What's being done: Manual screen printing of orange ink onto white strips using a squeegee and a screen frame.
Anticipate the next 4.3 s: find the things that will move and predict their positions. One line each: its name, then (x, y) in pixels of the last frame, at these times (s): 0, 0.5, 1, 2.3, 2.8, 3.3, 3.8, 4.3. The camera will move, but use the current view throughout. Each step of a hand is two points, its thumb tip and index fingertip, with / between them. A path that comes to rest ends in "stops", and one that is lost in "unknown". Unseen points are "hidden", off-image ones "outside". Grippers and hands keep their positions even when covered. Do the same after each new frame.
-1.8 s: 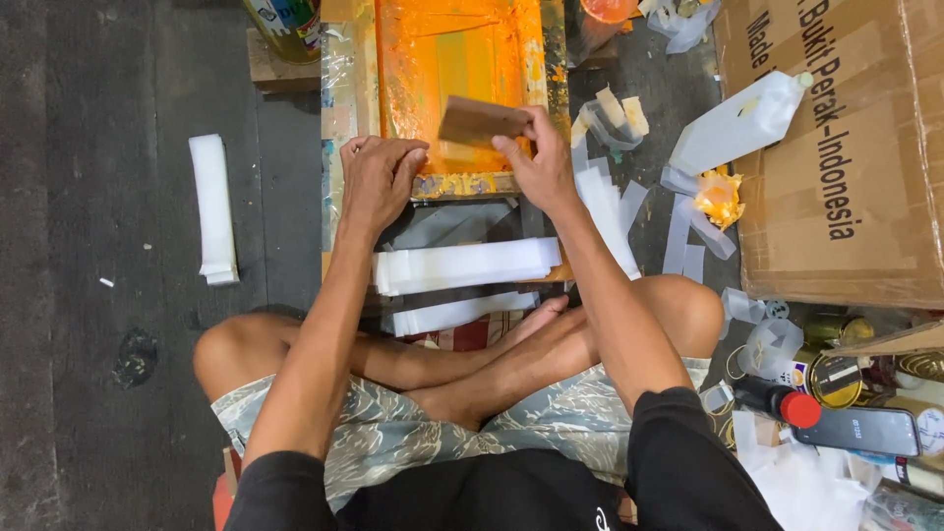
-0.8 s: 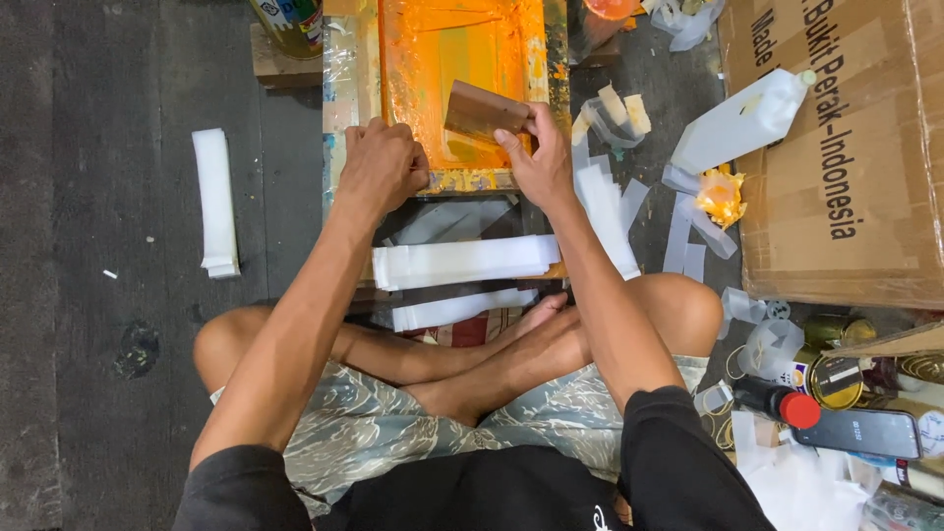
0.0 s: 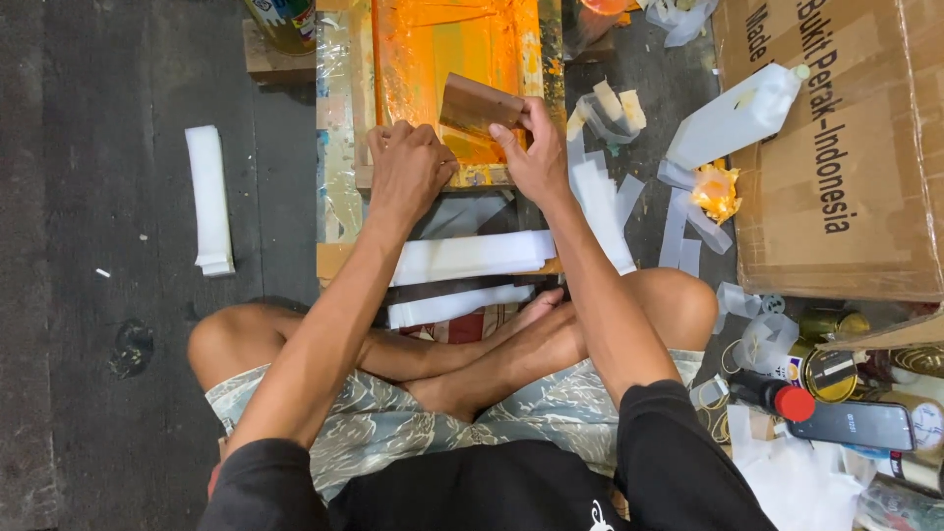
wooden squeegee: (481, 106) (483, 103) (480, 103) (486, 99) (484, 102) (482, 100) (483, 104) (460, 83)
left hand: (456, 164)/(450, 163) (447, 158)/(447, 162) (448, 157)/(444, 159) (465, 148)/(459, 154) (430, 166)/(433, 167) (447, 159)/(446, 160) (447, 154)/(443, 153) (434, 107)/(437, 97)
right hand: (495, 125)/(508, 109) (495, 128)/(510, 107) (493, 127)/(509, 105) (497, 123)/(512, 101) (494, 128)/(509, 107) (495, 125)/(510, 103) (494, 124)/(509, 104) (485, 102)/(486, 88)

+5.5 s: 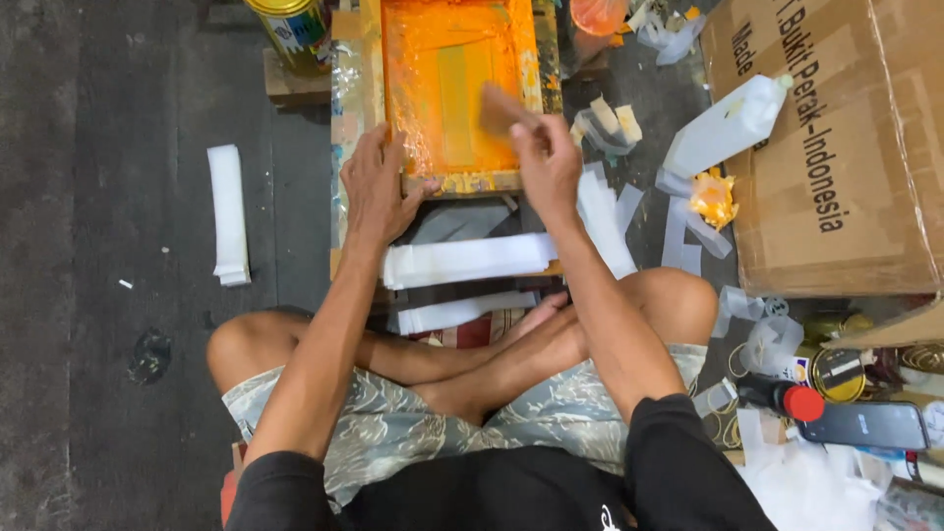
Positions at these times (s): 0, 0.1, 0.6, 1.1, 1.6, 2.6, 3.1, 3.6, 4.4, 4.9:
wooden squeegee: (507, 114) (533, 109) (528, 121) (542, 128) stops
wooden screen frame with orange ink: (453, 80) (453, 80) (445, 77) (459, 30) (459, 28) (457, 81) (461, 97) stops
translucent white strip: hidden hidden hidden (461, 142) (461, 147) (503, 137) (328, 184) (202, 205) (221, 206) (195, 205)
left hand: (440, 179)/(406, 133) (438, 182)/(394, 127) (417, 198)/(355, 133) (409, 89)/(321, 26) (407, 76)/(326, 14) (420, 193)/(358, 133) (308, 153)/(308, 141) (196, 201)/(180, 189) (198, 203)/(206, 205) (222, 190)/(211, 177)
right hand: (509, 133)/(522, 133) (530, 129)/(547, 142) (535, 154)/(552, 169) (477, 218)/(475, 197) (471, 213)/(475, 188) (549, 188)/(534, 195) (355, 208)/(341, 207) (225, 230)/(225, 230) (251, 235)/(260, 232) (342, 199)/(339, 191)

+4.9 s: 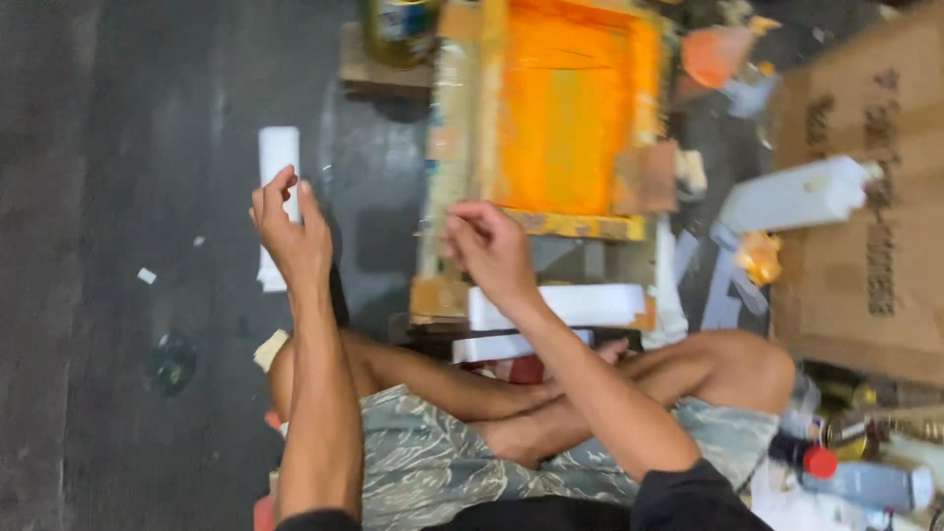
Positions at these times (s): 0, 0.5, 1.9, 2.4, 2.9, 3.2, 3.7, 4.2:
translucent white strip: hidden hidden hidden hidden (600, 305) (601, 285) (638, 259) (610, 276)
stack of white strips: (558, 307) (558, 307) (572, 303) (567, 306) (592, 320) (594, 309) stops
left hand: (310, 190)/(300, 174) (532, 301)/(523, 277) (554, 293)/(552, 290) (544, 294)/(552, 295) (572, 290)/(582, 289) (545, 274)/(556, 274) (562, 282)/(566, 273) (599, 269)/(602, 264)
right hand: (454, 225)/(448, 214) (603, 299)/(607, 278) (593, 302)/(600, 278) (591, 305)/(599, 280) (616, 311)/(611, 289) (656, 292)/(655, 278) (669, 256)/(665, 250) (615, 268)/(609, 257)

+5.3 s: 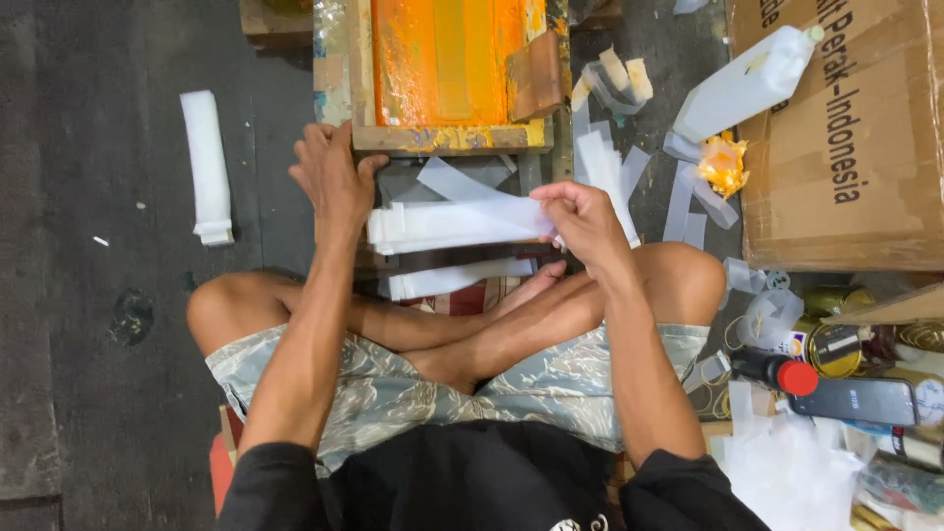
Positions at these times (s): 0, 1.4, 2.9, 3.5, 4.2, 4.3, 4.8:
wooden screen frame with orange ink: (450, 46) outside (443, 25) (455, 51) stops
translucent white strip: (490, 199) (460, 87) hidden hidden hidden hidden hidden
stack of white strips: (459, 224) (459, 224) (459, 224) (463, 226) (463, 198) (463, 209) (462, 221)
left hand: (379, 158)/(359, 129) (368, 9)/outside (387, 152)/(358, 119) (437, 259)/(443, 205) (417, 217)/(408, 184) (403, 198)/(397, 173) (365, 193)/(412, 189)
right hand: (550, 207)/(535, 198) (467, 172)/(461, 157) (485, 188)/(470, 175) (500, 241)/(480, 208) (520, 214)/(523, 192) (536, 194)/(535, 180) (495, 222)/(495, 207)

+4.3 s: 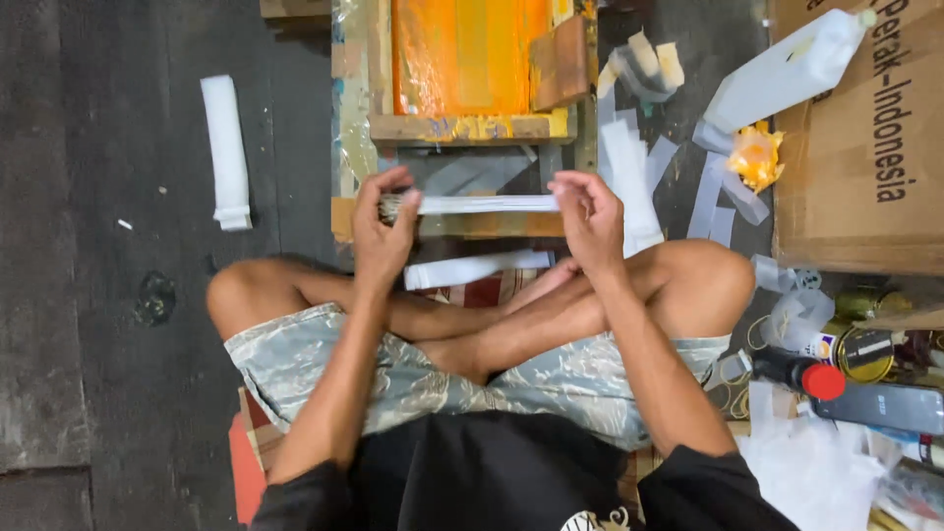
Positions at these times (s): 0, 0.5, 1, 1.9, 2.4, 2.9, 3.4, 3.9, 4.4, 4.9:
wooden squeegee: (559, 65) (559, 65) (559, 65) (559, 65) (559, 65) (559, 65) outside outside (468, 46) (488, 91)
left hand: (413, 192)/(407, 166) (374, 187)/(422, 182) (417, 176)/(428, 164) (439, 224)/(428, 180) (379, 185)/(393, 151) (355, 144)/(367, 110) (414, 16)/outside outside (434, 79)/(441, 51) (447, 97)/(443, 85)
right hand: (552, 190)/(551, 174) (508, 218)/(508, 202) (538, 201)/(533, 181) (518, 222)/(524, 186) (546, 183)/(541, 156) (577, 152)/(583, 127) (529, 54)/(539, 38) outside (482, 81)/(490, 47) (488, 97)/(503, 66)

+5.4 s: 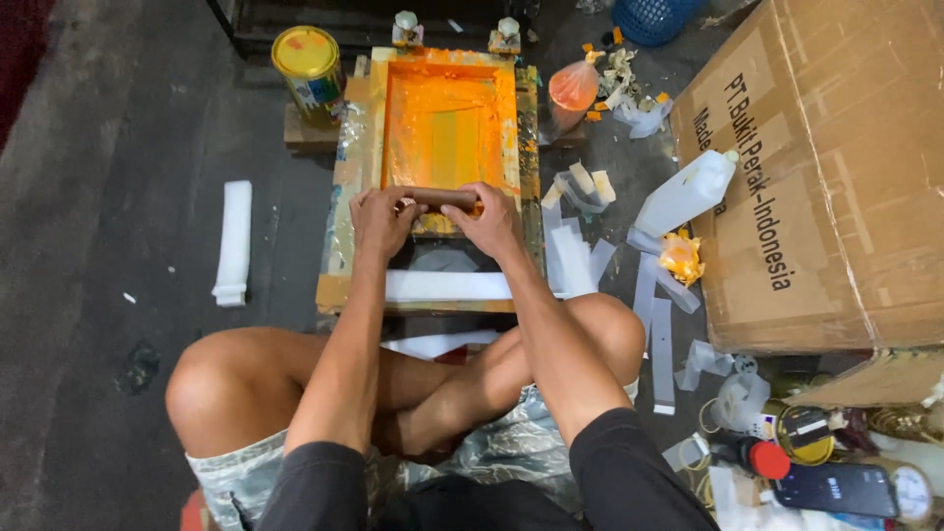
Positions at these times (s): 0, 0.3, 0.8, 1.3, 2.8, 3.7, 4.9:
wooden squeegee: (440, 198) (436, 197) (438, 194) (436, 191) (431, 126) (423, 184) (426, 130)
left hand: (420, 207)/(419, 196) (420, 211)/(420, 199) (416, 207)/(414, 200) (418, 210)/(412, 199) (406, 140)/(412, 125) (403, 200)/(407, 188) (404, 143)/(413, 131)
right hand: (443, 203)/(456, 191) (436, 206)/(457, 194) (433, 203)/(456, 198) (439, 206)/(462, 201) (465, 134)/(453, 119) (441, 199)/(449, 181) (450, 140)/(444, 130)

